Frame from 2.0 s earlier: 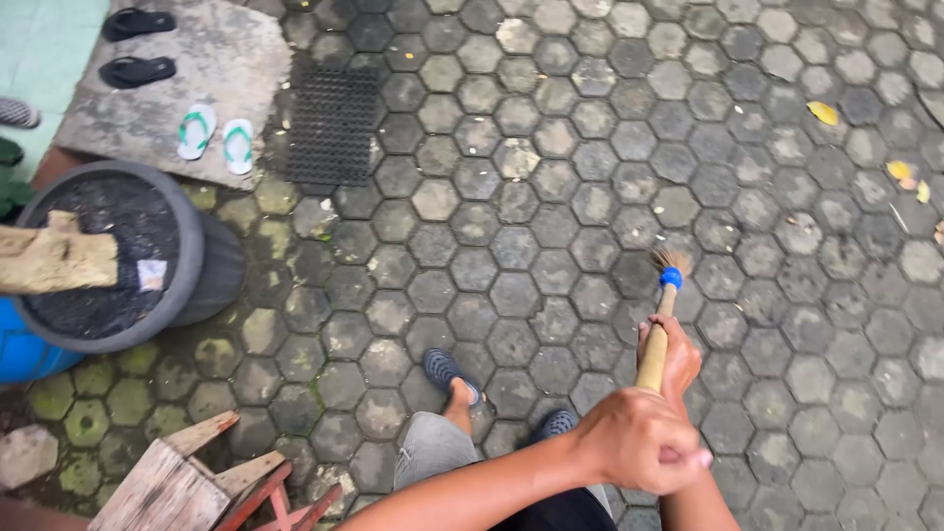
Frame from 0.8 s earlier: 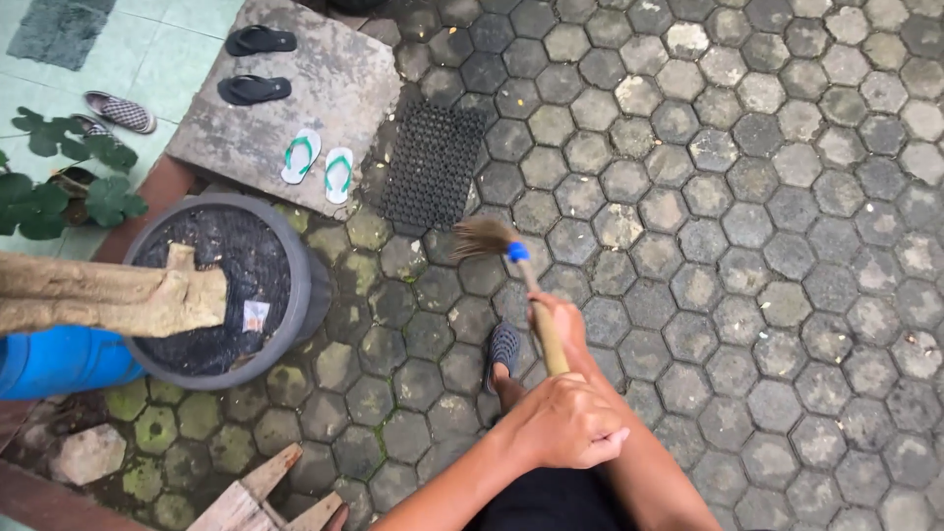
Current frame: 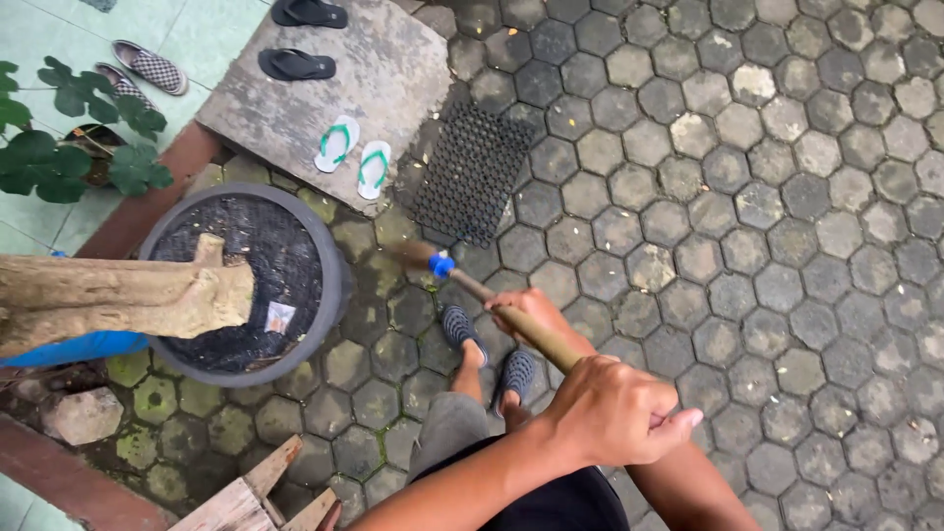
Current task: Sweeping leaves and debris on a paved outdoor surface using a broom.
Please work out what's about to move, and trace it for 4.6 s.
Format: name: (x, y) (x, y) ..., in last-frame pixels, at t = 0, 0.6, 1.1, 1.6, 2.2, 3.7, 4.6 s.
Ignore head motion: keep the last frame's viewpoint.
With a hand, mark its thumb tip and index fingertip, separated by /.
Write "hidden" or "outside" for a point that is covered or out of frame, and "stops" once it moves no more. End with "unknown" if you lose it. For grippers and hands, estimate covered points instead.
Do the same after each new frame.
straw broom with wooden handle and blue collar: (494, 302) (502, 161) (389, 196) (366, 221) (367, 232) (519, 135) (549, 137)
left hand: (692, 416)/(640, 425) (589, 322)/(563, 344) (588, 285)/(566, 312) (395, 263)/(341, 313) (409, 276)/(375, 325) (627, 241)/(608, 271) (700, 238)/(676, 262)
right hand: (496, 310)/(486, 314) (511, 194)/(505, 181) (399, 227)/(392, 221) (380, 271)/(369, 253) (380, 283)/(363, 263) (522, 172)/(511, 157) (533, 177)/(534, 163)

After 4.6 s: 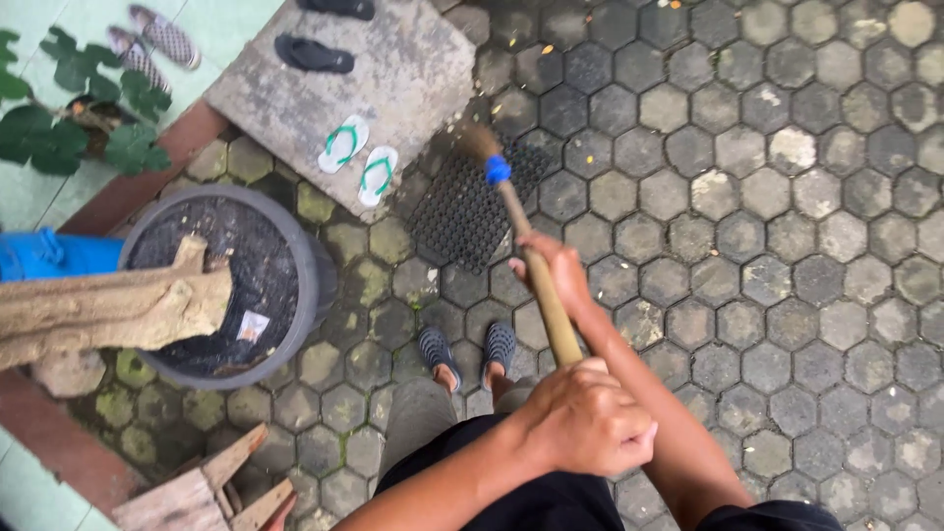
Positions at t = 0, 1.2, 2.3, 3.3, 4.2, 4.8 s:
straw broom with wooden handle and blue collar: (525, 239) (540, 110) (570, 87) (561, 77) (531, 65) outside
left hand: (641, 417)/(612, 434) (580, 261)/(562, 273) (682, 223)/(648, 233) (576, 164)/(544, 162) (543, 141)/(519, 141) (522, 59)/(482, 45)
right hand: (510, 260)/(516, 243) (530, 148)/(530, 141) (552, 123)/(546, 120) (535, 119)/(535, 107) (505, 115)/(505, 96) (492, 44)/(496, 41)

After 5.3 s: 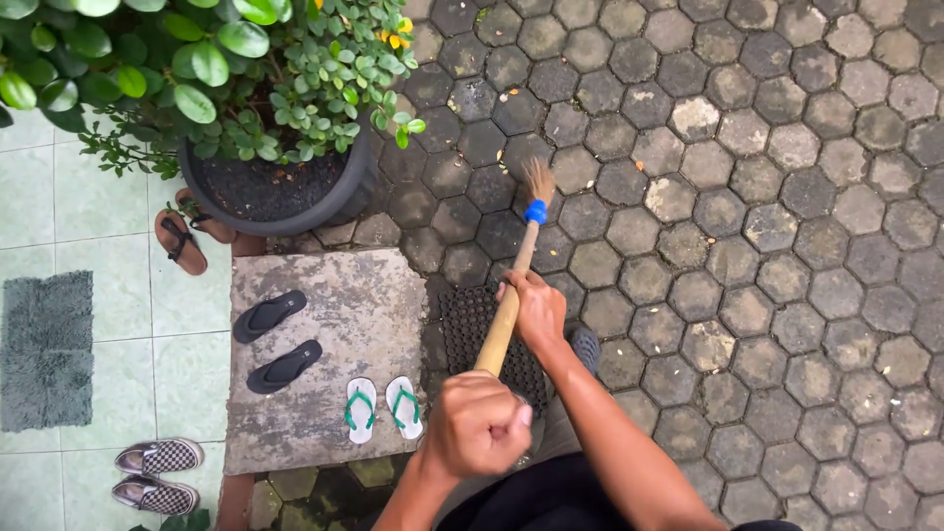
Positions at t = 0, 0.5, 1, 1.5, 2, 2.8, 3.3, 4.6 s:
straw broom with wooden handle and blue collar: (521, 268) (543, 239) (561, 219) (661, 211) (595, 224) (654, 273) (701, 301) (814, 482)
left hand: (528, 405)/(488, 434) (584, 319)/(558, 352) (685, 334)/(653, 361) (691, 305)/(647, 336) (701, 300)/(664, 326) (822, 411)/(785, 423) outside/(867, 521) outside
right hand: (501, 284)/(503, 277) (525, 254)/(505, 252) (529, 250)/(522, 238) (609, 249)/(605, 230) (565, 246)/(558, 233) (624, 304)/(622, 288) (667, 330)/(670, 313) (782, 478)/(778, 461)

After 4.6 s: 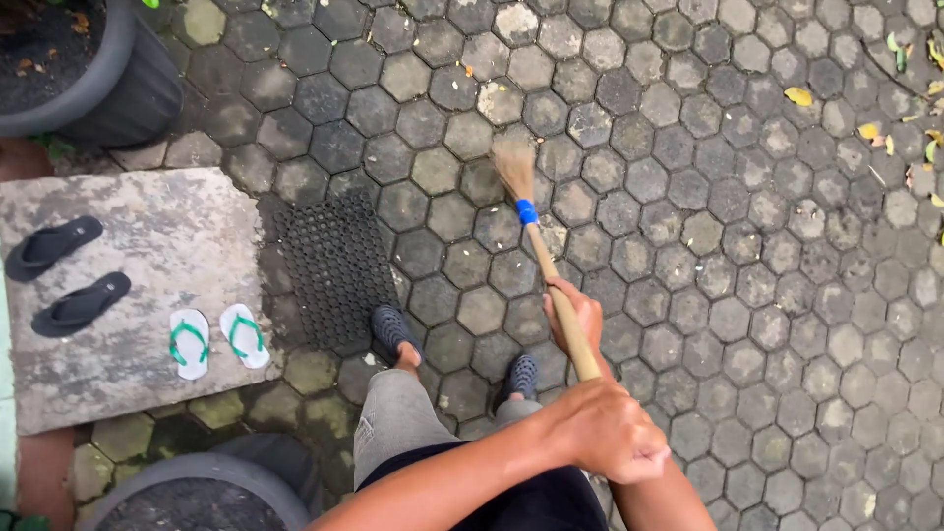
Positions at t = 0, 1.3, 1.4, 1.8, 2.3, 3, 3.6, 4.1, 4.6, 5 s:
straw broom with wooden handle and blue collar: (550, 274) (663, 375) (654, 383) (707, 329) (715, 378) (742, 383) (701, 335) (721, 246) (666, 196) (569, 108)
left hand: (656, 447)/(628, 451) (800, 487)/outside outside outside outside outside outside (816, 397)/(788, 402) (689, 290)/(677, 303) (618, 240)/(592, 247)
right hand: (547, 295)/(545, 283) (654, 397)/(649, 383) (645, 397)/(637, 386) (685, 349)/(684, 336) (692, 390)/(679, 382) (722, 398)/(708, 390) (685, 355)/(680, 343) (678, 266)/(682, 250) (623, 211)/(612, 198) (552, 162)/(541, 142)

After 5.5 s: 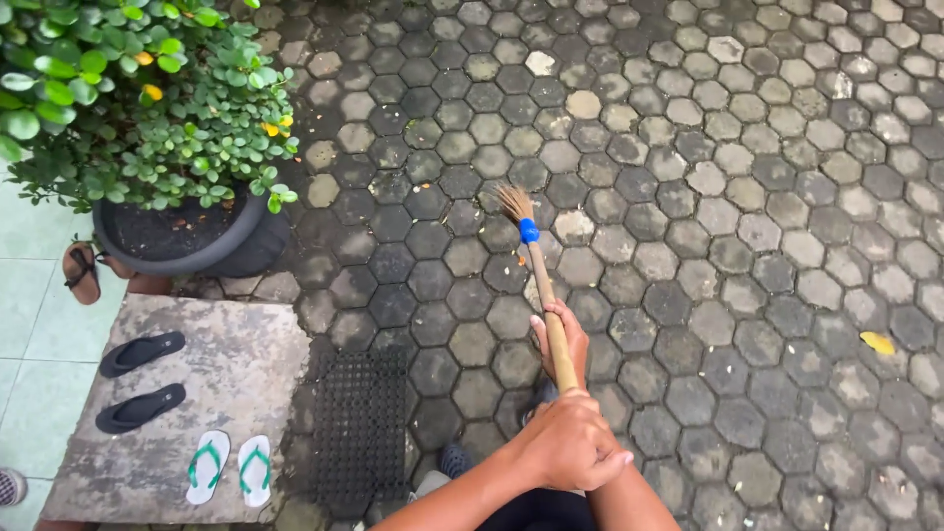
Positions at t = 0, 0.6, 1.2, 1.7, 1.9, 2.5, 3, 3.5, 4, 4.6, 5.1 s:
straw broom with wooden handle and blue collar: (546, 295) (635, 174) (684, 36) outside outside outside outside outside outside outside outside
left hand: (627, 454)/(591, 465) (708, 240)/(668, 245) (769, 77)/(736, 105) outside outside outside outside outside outside outside outside
right hand: (534, 321)/(544, 307) (606, 202)/(609, 194) (663, 84)/(665, 82) outside outside outside outside outside outside outside outside

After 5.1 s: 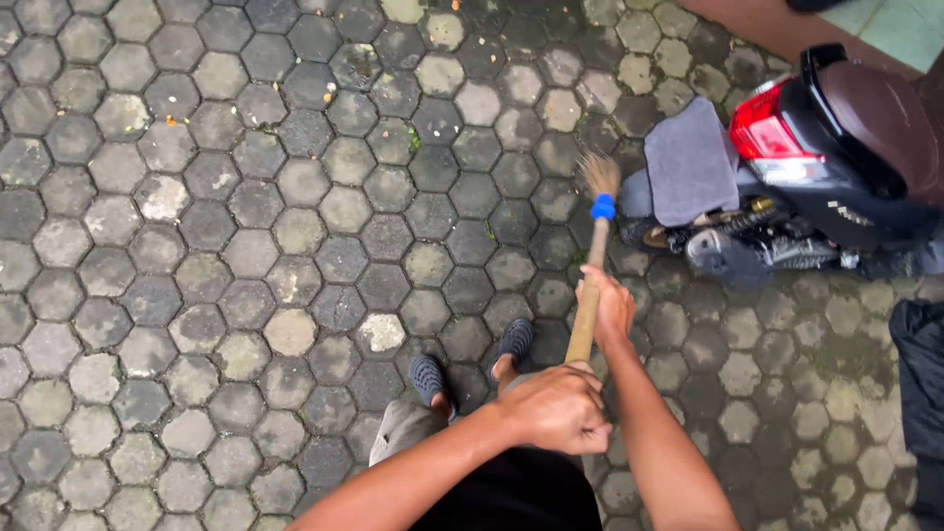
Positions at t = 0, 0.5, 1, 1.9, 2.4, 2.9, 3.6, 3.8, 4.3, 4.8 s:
straw broom with wooden handle and blue collar: (594, 268) (561, 214) (607, 241) (555, 161) (526, 183) (507, 130) (683, 83) (741, 63) (770, 52) (791, 33)
left hand: (603, 426)/(576, 428) (724, 389)/(696, 391) (769, 376)/(738, 378) (674, 277)/(640, 299) (561, 251)/(541, 232) (588, 254)/(558, 203) (659, 144)/(639, 128) (711, 122)/(696, 105) (761, 78)/(740, 82) (836, 75)/(790, 65)
right hand: (577, 286)/(578, 268) (557, 242)/(558, 225) (597, 259)/(597, 246) (536, 194)/(532, 180) (510, 220)/(512, 214) (519, 169)/(508, 157) (657, 105)/(665, 111) (707, 90)/(710, 97) (738, 94)/(738, 99) (755, 89)/(762, 88)

